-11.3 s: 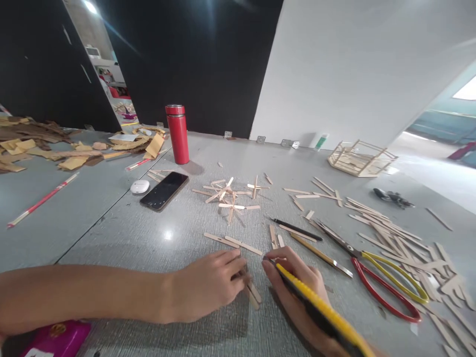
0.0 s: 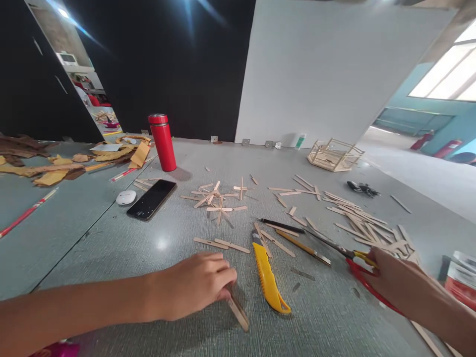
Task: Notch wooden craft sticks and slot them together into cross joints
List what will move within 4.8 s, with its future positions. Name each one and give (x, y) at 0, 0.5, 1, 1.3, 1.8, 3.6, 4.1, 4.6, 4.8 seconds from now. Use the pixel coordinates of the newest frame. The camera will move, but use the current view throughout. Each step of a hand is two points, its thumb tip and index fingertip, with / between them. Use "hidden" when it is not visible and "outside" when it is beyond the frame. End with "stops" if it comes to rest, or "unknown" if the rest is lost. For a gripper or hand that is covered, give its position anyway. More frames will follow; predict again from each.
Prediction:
yellow utility knife: (268, 276) (268, 276) (298, 277) (297, 273) (287, 268) (272, 259) (276, 264) (281, 270) (277, 265)
red and yellow handled scissors: (353, 258) (338, 251) stops
pale wooden craft stick: (237, 311) (229, 296) (227, 290) (224, 285) (225, 275) (230, 271) stops
left hand: (228, 295)/(229, 293) (215, 280)/(227, 281) (214, 269)/(218, 274) outside/(243, 304) (212, 308)/(226, 288) (215, 302)/(241, 279) (217, 309)/(234, 271) (217, 307)/(237, 271) (217, 308)/(239, 270)
right hand: (343, 259)/(373, 273) (284, 256)/(256, 249) (262, 255)/(260, 251) (246, 255)/(250, 256) (234, 257)/(243, 270) (224, 258)/(230, 261) unknown

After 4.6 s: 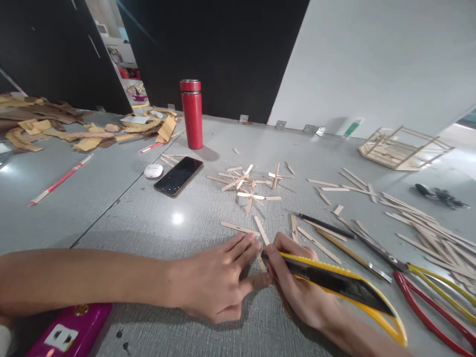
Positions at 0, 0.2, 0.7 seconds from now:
yellow utility knife: (335, 284) (328, 275) (322, 273)
right hand: (269, 248)/(277, 271) (266, 247)/(275, 267) (269, 249)/(268, 265)

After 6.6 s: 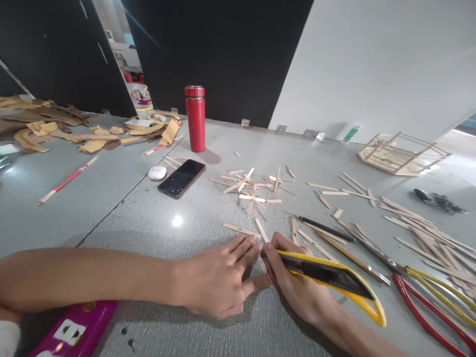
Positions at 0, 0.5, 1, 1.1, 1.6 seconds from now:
yellow utility knife: hidden (323, 276) (345, 300) (327, 306) (346, 316)
pale wooden craft stick: (264, 268) (264, 268) (260, 266) (255, 279) (274, 253)
left hand: (250, 305)/(278, 271) (250, 302)/(274, 269) (248, 287)/(268, 271) (239, 269)/(251, 271) (264, 248)/(258, 261)

